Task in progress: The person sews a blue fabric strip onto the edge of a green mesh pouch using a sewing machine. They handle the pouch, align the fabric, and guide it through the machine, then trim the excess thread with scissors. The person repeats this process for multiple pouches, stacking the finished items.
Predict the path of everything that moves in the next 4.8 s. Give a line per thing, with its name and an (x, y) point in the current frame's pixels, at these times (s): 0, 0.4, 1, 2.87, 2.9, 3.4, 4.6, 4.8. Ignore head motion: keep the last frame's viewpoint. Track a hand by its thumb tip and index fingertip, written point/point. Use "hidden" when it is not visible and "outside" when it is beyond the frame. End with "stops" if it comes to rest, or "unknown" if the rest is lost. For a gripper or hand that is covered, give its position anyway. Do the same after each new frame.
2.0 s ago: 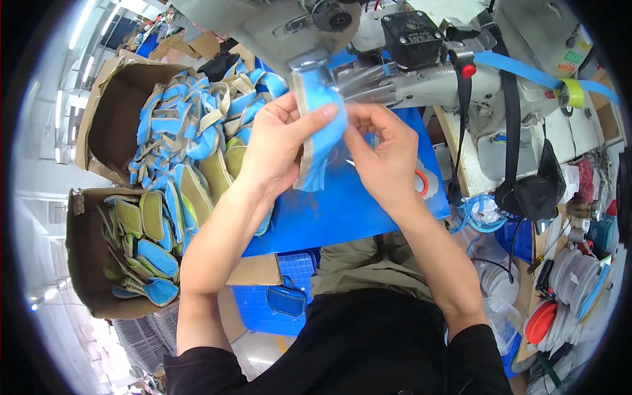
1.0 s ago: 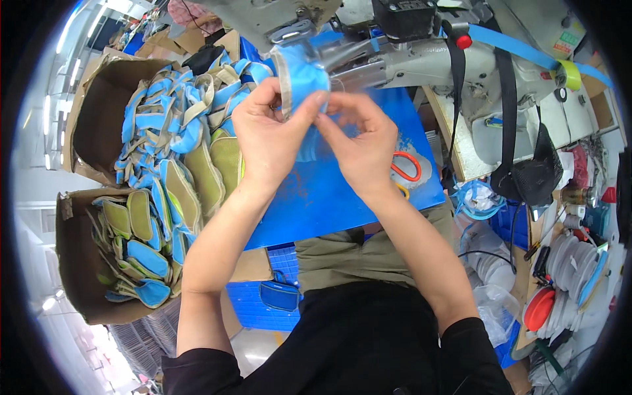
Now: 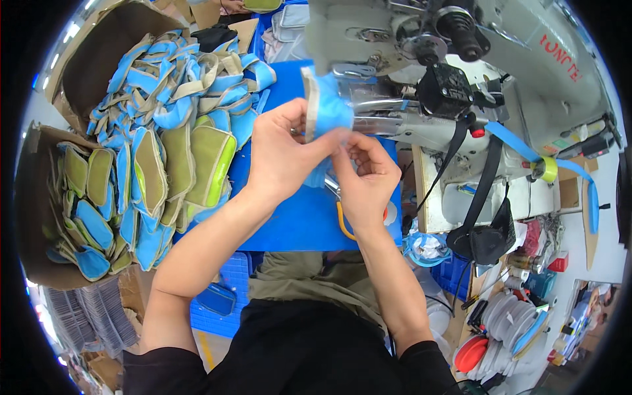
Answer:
green mesh pouch with blue lining: (326, 117) (326, 137) (327, 154) (328, 165) (328, 164) (321, 149) (333, 107) (333, 108)
left hand: (342, 134)/(335, 120) (344, 123)/(340, 102) (342, 116)/(334, 102) (328, 88)/(331, 89) (328, 89)/(331, 89) (326, 76)/(328, 76) (333, 90)/(338, 94) (333, 81)/(343, 87)
right hand: (333, 147)/(342, 136) (338, 141)/(346, 130) (339, 156)/(344, 137) (348, 153)/(335, 133) (349, 153)/(335, 133) (349, 137)/(335, 119) unknown

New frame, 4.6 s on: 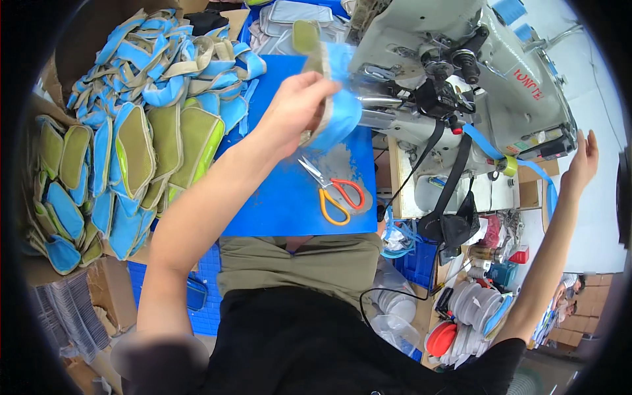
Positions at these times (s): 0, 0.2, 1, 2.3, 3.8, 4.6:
green mesh pouch with blue lining: (334, 101) (332, 101) (253, 155) (249, 211) (304, 191) (299, 290)
scissors with red and yellow handles: (331, 190) (331, 190) (326, 188) (345, 194) stops
left hand: (336, 85)/(338, 90) (337, 78)/(342, 84) (240, 150)/(249, 142) (185, 197)/(209, 183) (309, 241)/(315, 223) (265, 284)/(275, 278)
right hand: (584, 133)/(586, 130) (577, 121)/(569, 120) (340, 207)/(347, 180) (347, 213)/(357, 194) (339, 235)/(339, 201) (323, 305)/(329, 300)

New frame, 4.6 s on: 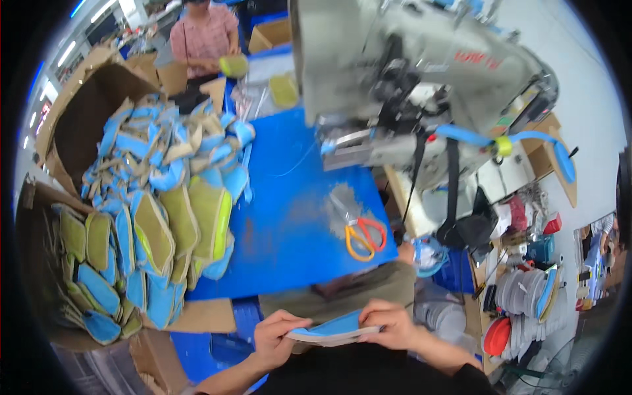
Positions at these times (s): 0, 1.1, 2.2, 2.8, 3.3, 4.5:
green mesh pouch with blue lining: (333, 329) (326, 296) (339, 319) (340, 313) (336, 303) (344, 305)
left hand: (300, 329)/(308, 322) (282, 287)/(298, 297) (334, 305)/(342, 316) (349, 317)/(354, 308) (326, 317)/(322, 307) (329, 287)/(322, 296)
right hand: (358, 338)/(364, 331) (356, 261)/(355, 277) (347, 283)/(348, 299) (359, 269)/(355, 290) (343, 274)/(356, 288) (380, 263)/(379, 280)

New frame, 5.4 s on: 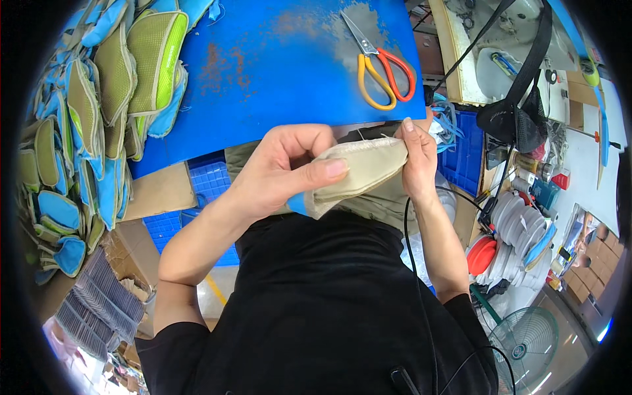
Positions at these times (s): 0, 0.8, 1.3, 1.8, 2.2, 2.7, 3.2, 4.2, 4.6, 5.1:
green mesh pouch with blue lining: (354, 173) (334, 152) (355, 183) (356, 178) (352, 170) (358, 137) (359, 137) (332, 155) (314, 151) (314, 123)
left hand: (346, 169)/(307, 172) (304, 131)/(314, 104) (326, 170)/(353, 179) (315, 152)/(349, 162) (316, 131)/(349, 159) (313, 111)/(313, 101) (295, 98)/(311, 92) (245, 126)/(283, 114) (227, 123)/(264, 107) (248, 96)/(246, 74)
right hand: (407, 122)/(399, 147) (378, 116)/(371, 142) (404, 106)/(397, 138) (411, 108)/(407, 140) (402, 124)/(392, 147) (438, 96)/(403, 90) (432, 121)/(397, 108) (429, 116)/(398, 109) (418, 129)/(385, 119) (398, 113)/(402, 105)

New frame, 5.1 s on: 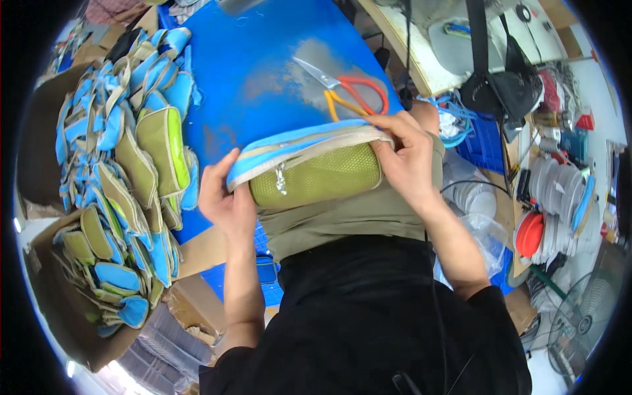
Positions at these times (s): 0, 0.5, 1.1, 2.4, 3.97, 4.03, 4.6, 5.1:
green mesh pouch with blue lining: (311, 166) (317, 158) (286, 72) outside stops
blue and beige zippered fabric loop: hidden hidden hidden hidden (166, 189) (227, 166) (286, 140) (263, 124)
left hand: (243, 166)/(233, 150) (254, 185)/(259, 166) (218, 110)/(209, 110) (126, 190)/(109, 186) (136, 186)/(140, 181) (201, 200)/(207, 194) (245, 156)/(230, 145) outside
right hand: (371, 135)/(372, 126) (359, 140)/(379, 144) (354, 142)/(359, 125) (355, 125)/(353, 99) (310, 149)/(300, 115) (285, 165)/(271, 135) (332, 143)/(306, 102) (345, 106)/(343, 77)

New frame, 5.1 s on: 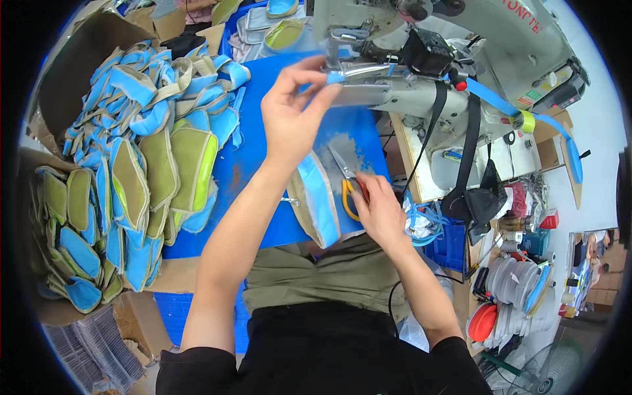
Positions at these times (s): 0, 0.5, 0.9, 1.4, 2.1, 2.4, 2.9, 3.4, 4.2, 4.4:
scissors with red and yellow handles: (351, 181) (366, 186) (385, 157) (350, 148) (366, 201) (353, 188) stops
blue and beige zippered fabric loop: (313, 197) (313, 197) (313, 197) (313, 197) (313, 197) (313, 197) (327, 195) (316, 185) (264, 222) (262, 228)
left hand: (336, 91)/(325, 79) (340, 85)/(330, 86) (335, 82)/(327, 84) (337, 81)/(330, 80) (262, 156)/(250, 140) (276, 174)/(264, 153) (254, 182)/(249, 178) (229, 166)/(269, 161) (204, 158)/(213, 161) (206, 153)/(219, 146)
right hand: (356, 196)/(361, 174) (365, 212)/(375, 177) (391, 175)/(371, 134) (336, 162)/(347, 122) (355, 221)/(369, 184) (351, 191)/(360, 169) (409, 181)/(389, 164) (389, 199)/(375, 186) (303, 288)/(310, 276) (311, 300)/(318, 292)

